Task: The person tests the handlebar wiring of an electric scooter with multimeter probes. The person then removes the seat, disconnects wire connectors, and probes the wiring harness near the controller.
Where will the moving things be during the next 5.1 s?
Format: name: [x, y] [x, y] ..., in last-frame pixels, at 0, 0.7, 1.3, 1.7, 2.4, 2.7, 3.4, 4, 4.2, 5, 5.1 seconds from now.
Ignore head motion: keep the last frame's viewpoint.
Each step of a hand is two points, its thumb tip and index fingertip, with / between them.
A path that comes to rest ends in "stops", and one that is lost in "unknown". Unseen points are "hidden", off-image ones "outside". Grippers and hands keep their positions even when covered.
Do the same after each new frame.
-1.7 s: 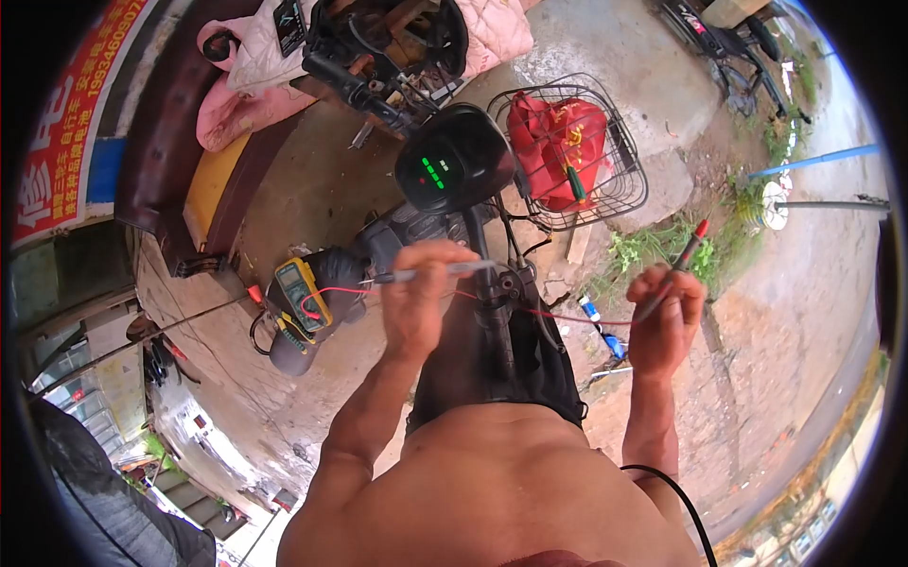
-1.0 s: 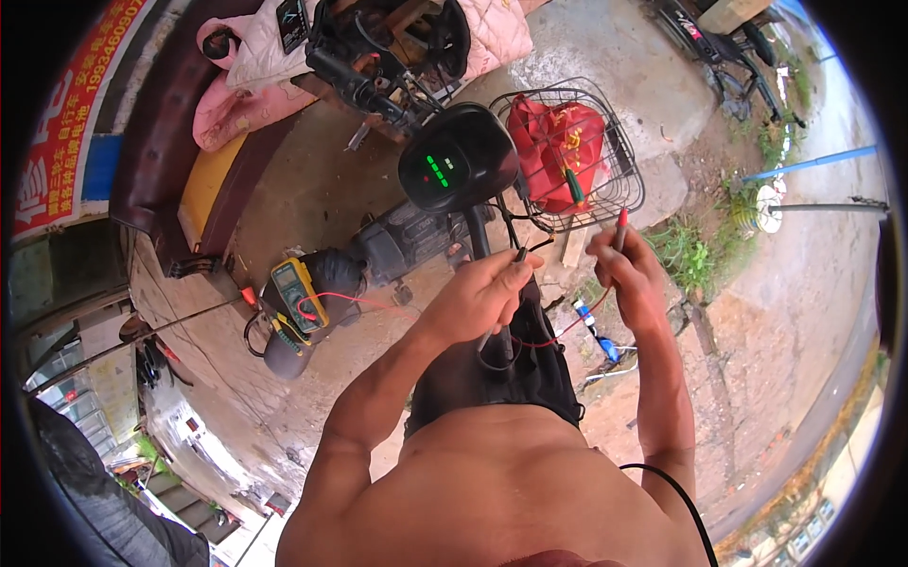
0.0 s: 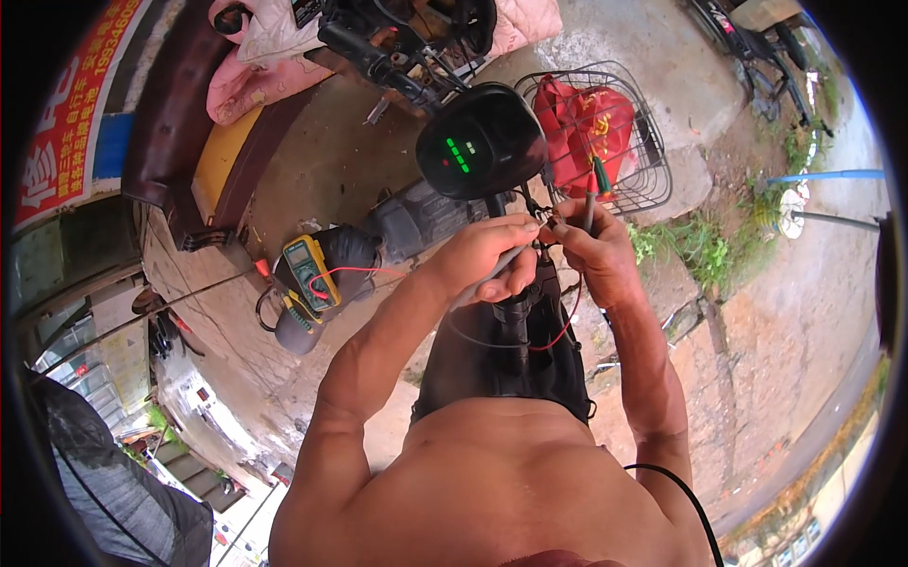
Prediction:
red-tipped multimeter probe: [589, 210] [589, 210] [590, 210] [631, 245] [651, 236] [622, 256] [607, 261] [601, 259] [624, 257] [608, 256] [607, 258]
black-tipped multimeter probe: [491, 272] [491, 275] [493, 276] [512, 285] [503, 281] [502, 283] [497, 284] [488, 288] [507, 294] [491, 300] [493, 290]
left hand: [526, 224]/[550, 241] [530, 229]/[534, 239] [537, 237]/[552, 237] [554, 240]/[564, 240] [544, 240]/[559, 240] [546, 240]/[560, 241] [543, 239]/[555, 242] [538, 238]/[551, 238] [555, 245]/[570, 239] [542, 243]/[556, 239] [538, 239]/[553, 239]
right hand: [558, 223]/[560, 214] [560, 224]/[562, 214] [578, 214]/[566, 203] [631, 224]/[651, 175] [617, 232]/[605, 199] [588, 234]/[589, 225] [575, 238]/[586, 228] [570, 236]/[579, 226] [595, 234]/[594, 221] [580, 232]/[582, 219] [577, 233]/[581, 222]

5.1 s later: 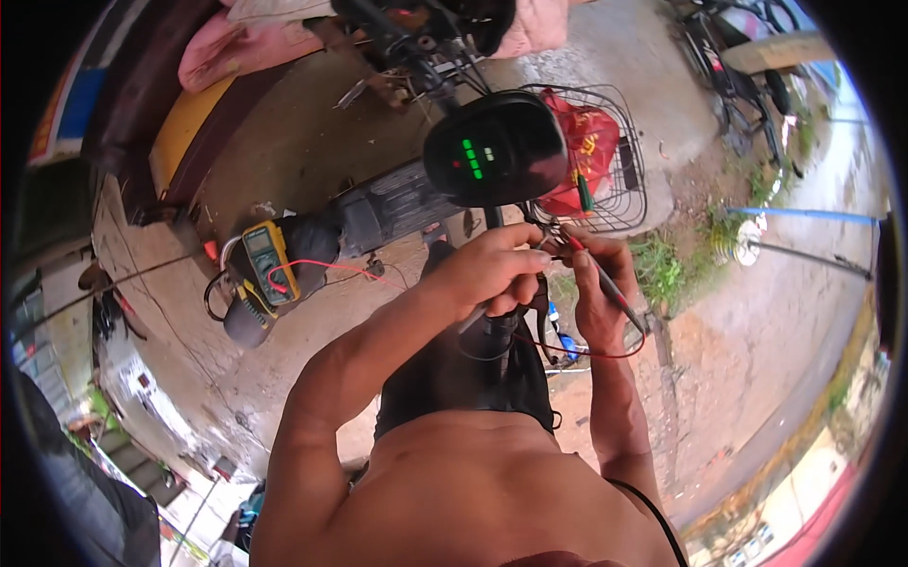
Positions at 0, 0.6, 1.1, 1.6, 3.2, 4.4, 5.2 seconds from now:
red-tipped multimeter probe: [606, 281] [610, 278] [614, 275] [611, 277] [611, 278] [608, 259] [620, 288]
black-tipped multimeter probe: [490, 302] [497, 293] [496, 293] [495, 294] [494, 298] [513, 293] [500, 294]
left hand: [543, 256]/[553, 256] [548, 256]/[555, 260] [545, 258]/[554, 256] [544, 257]/[552, 257] [549, 266]/[556, 259] [560, 271]/[567, 256] [551, 265]/[558, 259]
right hand: [580, 254]/[584, 243] [590, 253]/[588, 245] [596, 248]/[589, 241] [589, 252]/[586, 244] [590, 254]/[588, 245] [603, 249]/[598, 241] [599, 265]/[599, 253]

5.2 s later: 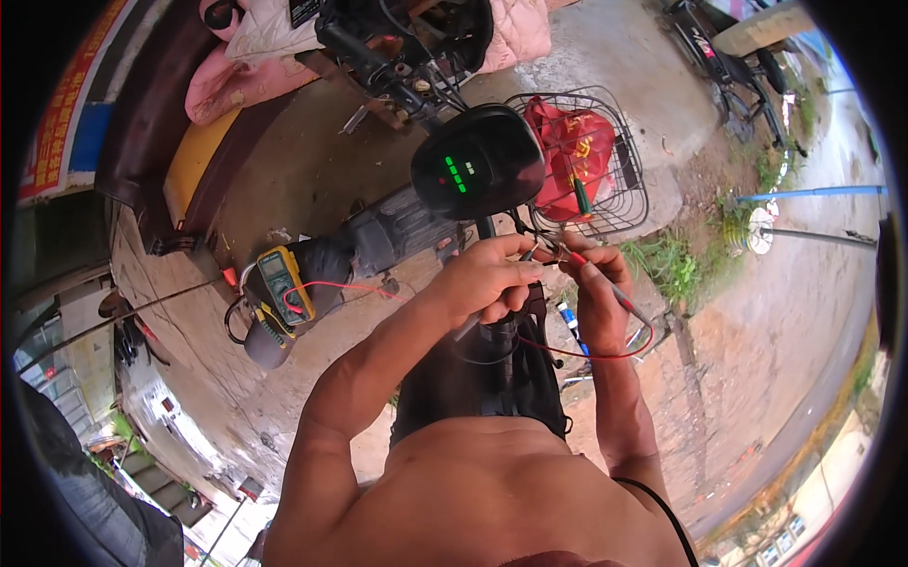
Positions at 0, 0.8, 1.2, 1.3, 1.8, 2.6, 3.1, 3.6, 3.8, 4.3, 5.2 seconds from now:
red-tipped multimeter probe: [611, 286] [579, 264] [585, 245] [591, 242] [582, 235] [567, 234] [565, 233] [566, 237] stops
black-tipped multimeter probe: [491, 302] [505, 270] [494, 254] [497, 255] [499, 254] [501, 243] stops
handlebar wire bundle with connectors: [548, 248] [542, 237] [534, 248] [536, 251] [536, 260] [531, 255] stops
left hand: [537, 269]/[546, 264] [535, 269]/[536, 268] [522, 262]/[521, 256] [524, 262]/[522, 258] [526, 261]/[523, 260] [521, 258]/[516, 259] [521, 258]/[516, 260] stops
right hand: [589, 265]/[588, 253] [555, 243]/[552, 233] [551, 252]/[544, 250] [550, 260]/[547, 253] [550, 264]/[541, 255] [550, 259]/[537, 259] [548, 255]/[536, 253] [552, 261]/[537, 248] [552, 261]/[535, 248] [552, 268]/[542, 262] [550, 255]/[542, 249]

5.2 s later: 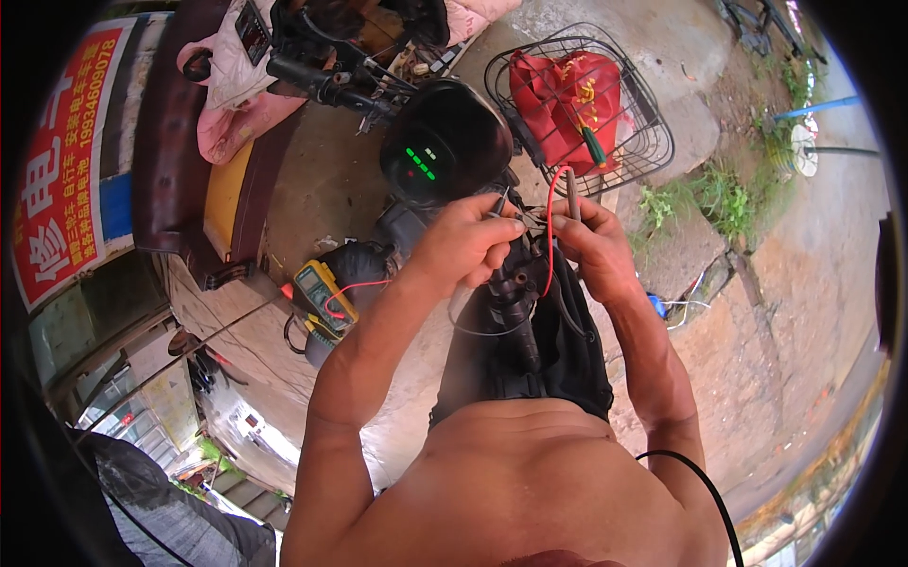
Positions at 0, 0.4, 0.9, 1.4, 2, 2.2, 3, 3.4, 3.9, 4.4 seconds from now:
red-tipped multimeter probe: [573, 198] [568, 198] [551, 219] [536, 237] [545, 254] [546, 252] [580, 220] [560, 214] [550, 215] [536, 225]
black-tipped multimeter probe: [494, 213] [495, 221] [509, 212] [506, 222] [499, 225] [500, 226] [505, 225] [511, 229] hidden hidden
handlebar wire bundle with connectors: [532, 218] [533, 214] [528, 224] [522, 224] [526, 228] [528, 230] [539, 237] [536, 224] [528, 228] [520, 231]
left hand: [518, 222]/[516, 226] [524, 223]/[515, 223] [524, 218]/[519, 208] [522, 243]/[516, 231] [531, 232]/[516, 227] [531, 232]/[514, 230] [523, 226]/[526, 208] [527, 224]/[527, 214] [523, 232]/[525, 216] [512, 226]/[508, 215]
right hand: [554, 220]/[545, 214] [553, 217]/[549, 216] [545, 232]/[544, 220] [547, 250]/[538, 232] [546, 255]/[540, 232] [544, 256]/[541, 234] [552, 234]/[552, 232] [543, 232]/[543, 224] [535, 237]/[539, 236] [530, 238]/[532, 229]

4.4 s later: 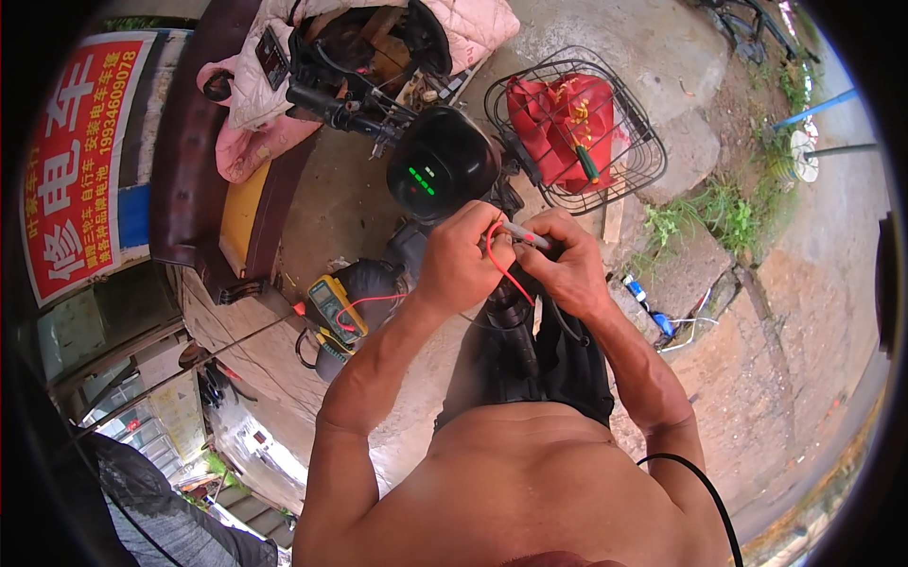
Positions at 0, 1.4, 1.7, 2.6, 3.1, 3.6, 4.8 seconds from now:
red-tipped multimeter probe: [526, 235] [527, 260] [526, 255] [552, 233] [564, 227] [549, 237] [537, 239]
handlebar wire bundle with connectors: [511, 241] [516, 238] [511, 238] [527, 245] [529, 243] [524, 240] [515, 240]
left hand: [503, 236]/[499, 226] [517, 236]/[503, 244] [511, 246]/[498, 247] [514, 238]/[518, 231] [516, 238]/[521, 226] [517, 242]/[512, 236] [515, 242]/[502, 244]
right hand: [521, 248]/[523, 239] [528, 260]/[524, 246] [527, 263]/[527, 249] [536, 251]/[531, 246] [543, 246]/[537, 243] [528, 249]/[532, 247] [528, 254]/[530, 251]

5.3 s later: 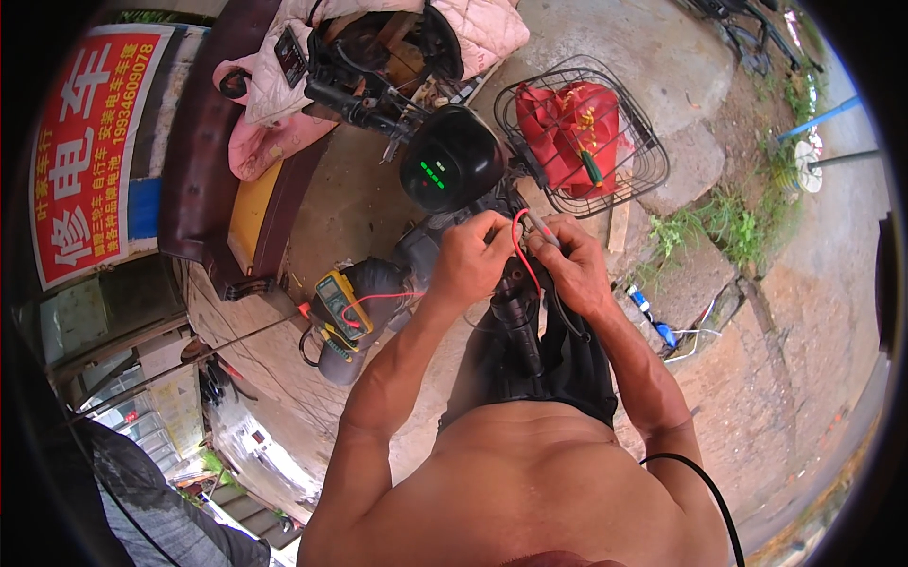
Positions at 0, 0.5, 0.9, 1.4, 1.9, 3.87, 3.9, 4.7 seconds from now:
red-tipped multimeter probe: [542, 228] [540, 232] [541, 232] [542, 238] [578, 211] [541, 222] stops
right hand: [534, 245]/[536, 245] [533, 245]/[535, 245] [534, 246]/[537, 247] [536, 248]/[534, 244] [560, 224]/[548, 224] [529, 238]/[532, 237] stops

